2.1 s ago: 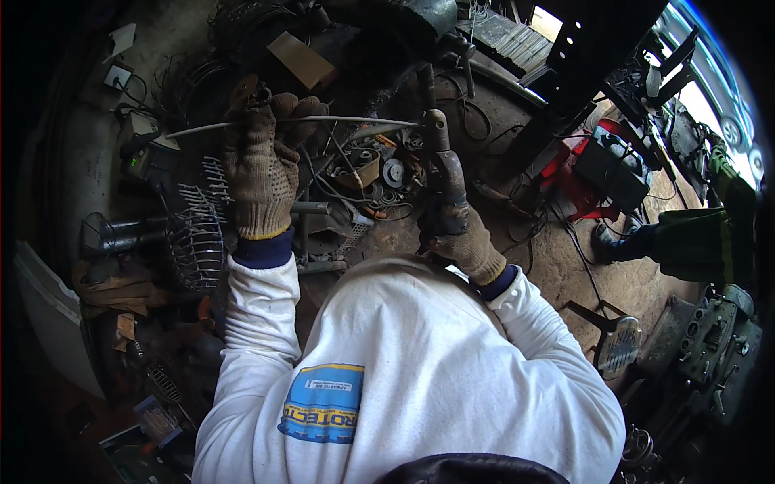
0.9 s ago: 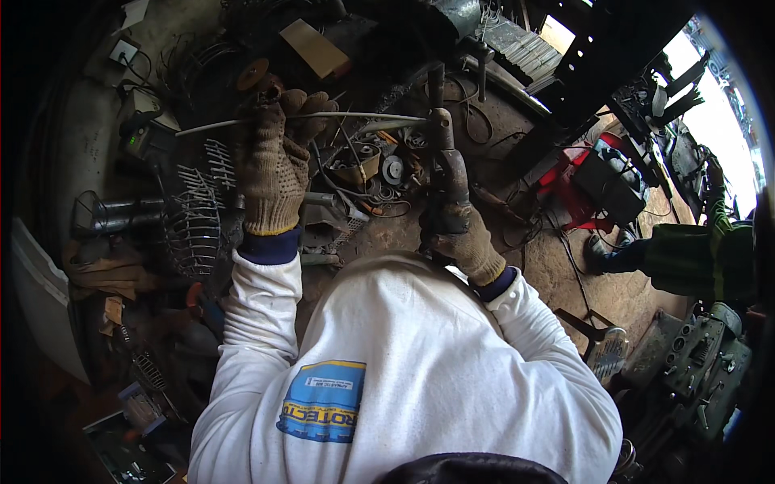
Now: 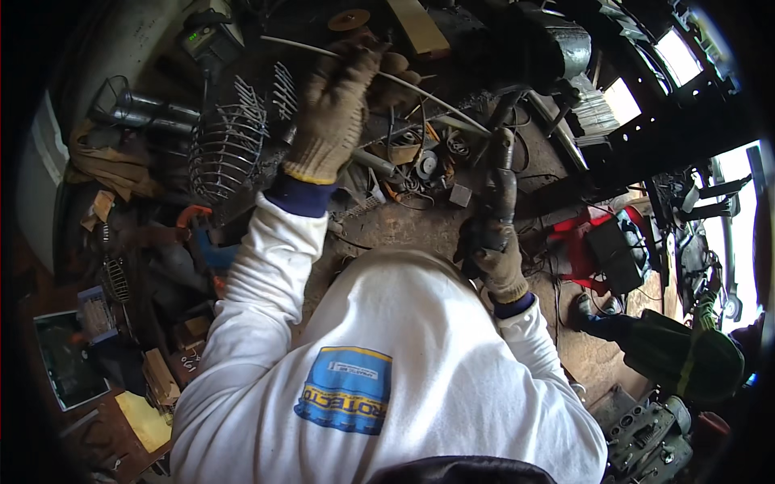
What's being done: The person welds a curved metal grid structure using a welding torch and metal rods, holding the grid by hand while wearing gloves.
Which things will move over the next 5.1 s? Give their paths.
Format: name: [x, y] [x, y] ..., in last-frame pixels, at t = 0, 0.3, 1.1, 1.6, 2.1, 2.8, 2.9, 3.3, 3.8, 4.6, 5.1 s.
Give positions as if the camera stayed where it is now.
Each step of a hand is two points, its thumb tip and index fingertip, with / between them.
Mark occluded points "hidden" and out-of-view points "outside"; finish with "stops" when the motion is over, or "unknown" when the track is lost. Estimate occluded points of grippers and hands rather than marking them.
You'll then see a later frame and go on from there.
black welding electrode holder: [498, 191] [490, 195] [517, 205] [478, 202] [411, 268] [447, 300] [448, 295] [422, 269] [417, 292] [410, 297] [402, 299]
long thin welding rod: [385, 73] [376, 68] [480, 73] [417, 54] [395, 106] [441, 152] [438, 150] [392, 127] [390, 150] [350, 194] [344, 196]
curved metal wire grid: [230, 145] [230, 145] [230, 145] [230, 145] [253, 142] [240, 145] [243, 143] [229, 147] [210, 149] [217, 156] [218, 154]
left hand: [369, 53]/[382, 44] [361, 47]/[372, 41] [380, 130]/[403, 121] [181, 118]/[182, 108] [230, 92]/[243, 86] [226, 98]/[230, 104] [230, 97]/[233, 104] [230, 94]/[235, 102] [186, 123]/[178, 135] [188, 140]/[180, 146] [185, 128]/[179, 134]
right hand: [475, 249]/[476, 211] [469, 259]/[471, 214] [485, 247]/[486, 212] [458, 249]/[463, 212] [366, 304]/[402, 271] [400, 330]/[425, 304] [405, 327]/[430, 299] [387, 314]/[416, 283] [371, 324]/[421, 289] [365, 335]/[420, 295] [357, 337]/[416, 298]

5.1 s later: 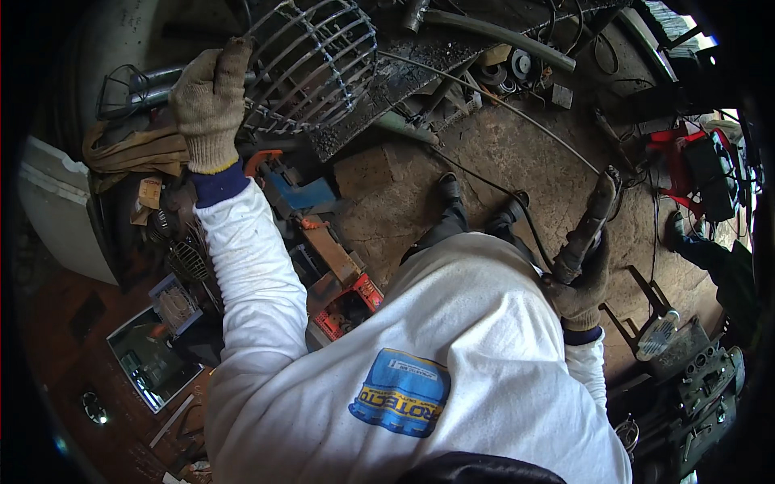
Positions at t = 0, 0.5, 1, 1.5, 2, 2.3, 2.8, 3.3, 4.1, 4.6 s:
long thin welding rod: [496, 99] [501, 100] [499, 103] [499, 107] [496, 106] [495, 106] [495, 105] [495, 108] [494, 106] [515, 94]
curved metal wire grid: [309, 65] [288, 66] [309, 69] [314, 71] [320, 69] [321, 67] [322, 66] [322, 65] [321, 62] [317, 57]
left hand: [243, 43]/[233, 59] [204, 59]/[210, 57] [239, 48]/[229, 60] [267, 51]/[244, 69] [279, 46]/[250, 63] [280, 45]/[252, 60] [281, 40]/[253, 56] [286, 36]/[256, 50] [291, 27]/[263, 47] [279, 20]/[258, 46]

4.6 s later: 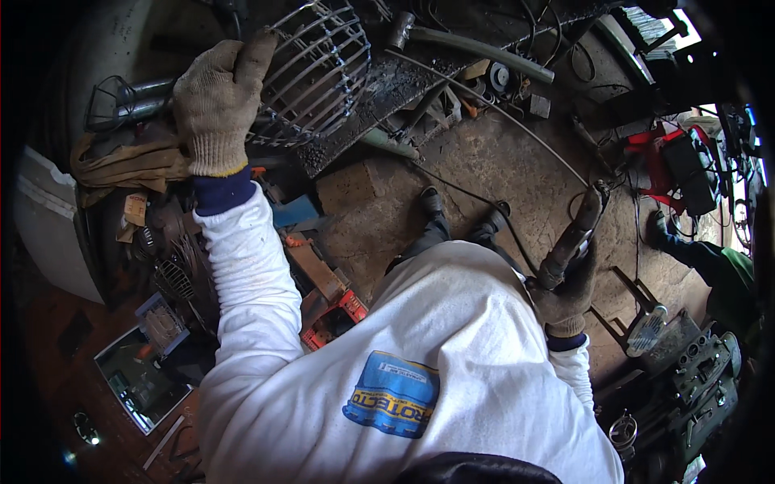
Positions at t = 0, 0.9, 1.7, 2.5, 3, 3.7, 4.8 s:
black welding electrode holder: [573, 236] [567, 201] [593, 214] [583, 218] [577, 207] [580, 196] [577, 197]
long thin welding rod: [496, 106] [546, 102] [493, 122] [448, 148] [441, 141] [436, 128] [434, 132]
left hand: [274, 35]/[250, 60] [552, 99]/[568, 64] [527, 142]/[542, 119] [514, 167]/[528, 137] [499, 150]/[517, 119] [499, 144]/[513, 115] [504, 152]/[511, 107]
right hand: [527, 279]/[584, 232] [524, 261]/[565, 200] [543, 281]/[570, 225] [533, 282]/[568, 216] [528, 265]/[571, 206] [539, 248]/[553, 218] [534, 261]/[560, 208]

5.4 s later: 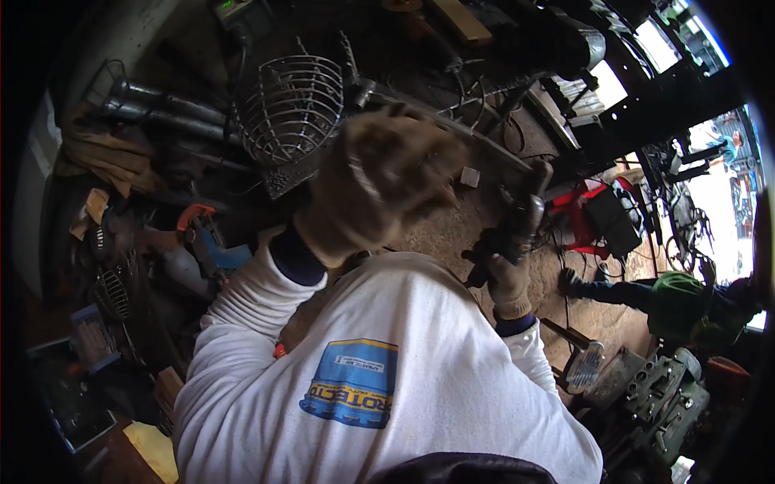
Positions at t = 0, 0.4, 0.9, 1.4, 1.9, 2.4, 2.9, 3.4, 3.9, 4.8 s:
black welding electrode holder: [521, 223] [502, 94] [380, 11] [389, 9] [380, 4] [388, 13] [389, 9] [494, 97] [519, 269] [488, 260]
long thin welding rod: [484, 109] hidden hidden hidden hidden hidden hidden [425, 38] [466, 161] [427, 172]
curved metal wire grid: [291, 109] [291, 109] [301, 111] [301, 109] [301, 107] [310, 109] [316, 109] [293, 111] stops
left hand: [445, 191]/[454, 132] [262, 67]/[246, 55] [293, 71]/[280, 63] [296, 69]/[286, 59] [298, 70]/[282, 62] [286, 83]/[283, 71] [290, 80]/[284, 62] [288, 67]/[272, 66] [285, 86]/[265, 82] [274, 93]/[245, 84]
right hand: [494, 256]/[497, 221] [469, 138]/[505, 103] [356, 47]/[387, 16] [367, 36]/[398, 19] [353, 44]/[370, 13] [365, 40]/[401, 15] [370, 30]/[395, 16] [442, 133]/[494, 100] [458, 305]/[516, 270] [442, 297]/[493, 254]

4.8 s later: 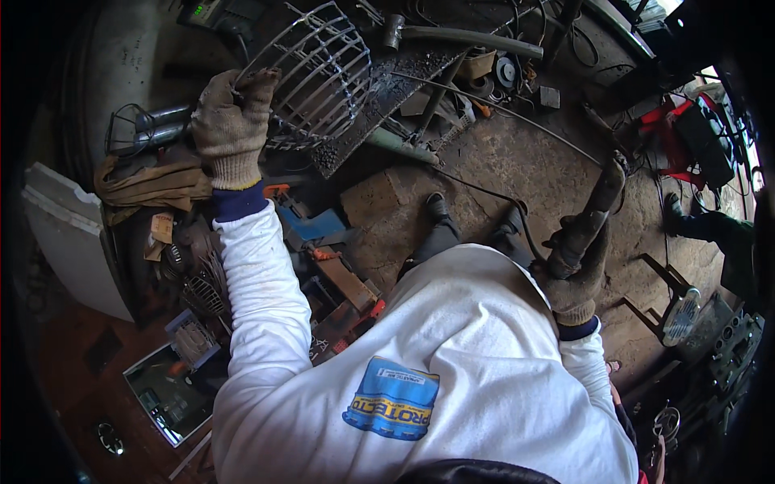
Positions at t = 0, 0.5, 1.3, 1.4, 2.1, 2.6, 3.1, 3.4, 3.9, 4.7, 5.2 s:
black welding electrode holder: [590, 215] [575, 217] [573, 213] [579, 219] [609, 229] [608, 235] [617, 237] [624, 232] [629, 202] [606, 217] [598, 275]
long thin welding rod: [501, 109] [485, 109] [481, 106] [489, 101] [542, 82] [548, 83] [574, 88] [580, 82] [585, 66] [552, 15] [603, 46]
curved metal wire grid: [310, 77] [310, 81] [310, 81] [315, 77] [288, 90] [315, 75] [340, 64] [334, 70] [333, 65] [323, 63] [323, 63]
left hand: [278, 73]/[244, 76] [273, 79]/[238, 80] [267, 73]/[240, 74] [265, 69]/[241, 70] [219, 87]/[223, 84] [258, 35]/[267, 30] [314, 9]/[302, 12] [298, 12]/[281, 4] [338, 114]/[283, 99] [263, 97]/[259, 90] [228, 103]/[230, 97]
right hand: [539, 261]/[594, 207] [522, 261]/[576, 212] [519, 260]/[573, 209] [513, 264]/[575, 212] [552, 256]/[607, 222] [550, 262]/[597, 230] [558, 263]/[610, 226] [567, 259]/[611, 224] [579, 232]/[618, 194] [546, 234]/[645, 192] [554, 272]/[611, 249]

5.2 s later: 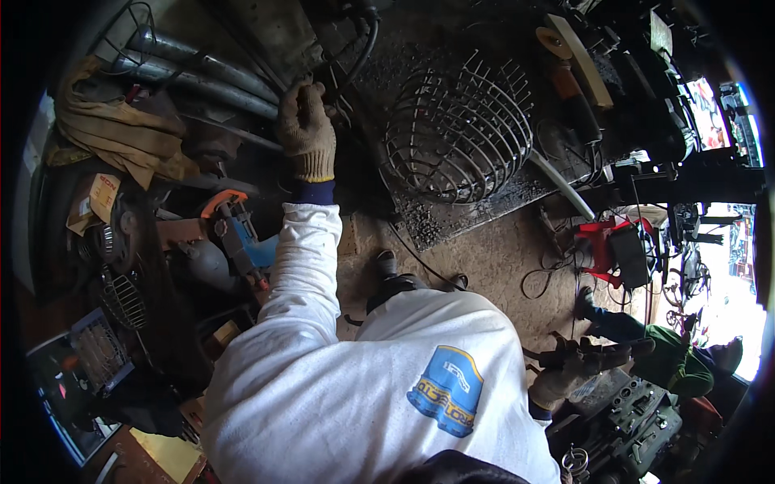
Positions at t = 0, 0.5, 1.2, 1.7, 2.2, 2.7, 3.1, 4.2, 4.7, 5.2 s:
black welding electrode holder: [596, 355] [587, 336] [598, 341] [590, 334] [602, 317] [611, 308] [610, 299] [614, 305] [617, 307] [590, 325]
long thin welding rod: [639, 236] [627, 228] [634, 281] [622, 295] [628, 270] [634, 264] [630, 251] [629, 236] [623, 226] [604, 229]
left hand: [314, 89]/[316, 83] [373, 135]/[363, 121] [368, 281]/[358, 274] [502, 292]/[486, 280] [580, 282]/[571, 274] [608, 143]/[601, 133] [582, 106]/[572, 98] [578, 276]/[580, 270] [503, 267]/[501, 255] [438, 247]/[439, 241]
right hand: [574, 353]/[600, 340] [563, 336]/[603, 329] [586, 336]/[598, 334] [586, 328]/[591, 329] [594, 310]/[601, 314] [607, 299]/[609, 304] [606, 291]/[609, 295] [602, 305]/[617, 297] [593, 320]/[618, 297] [558, 334]/[594, 313]

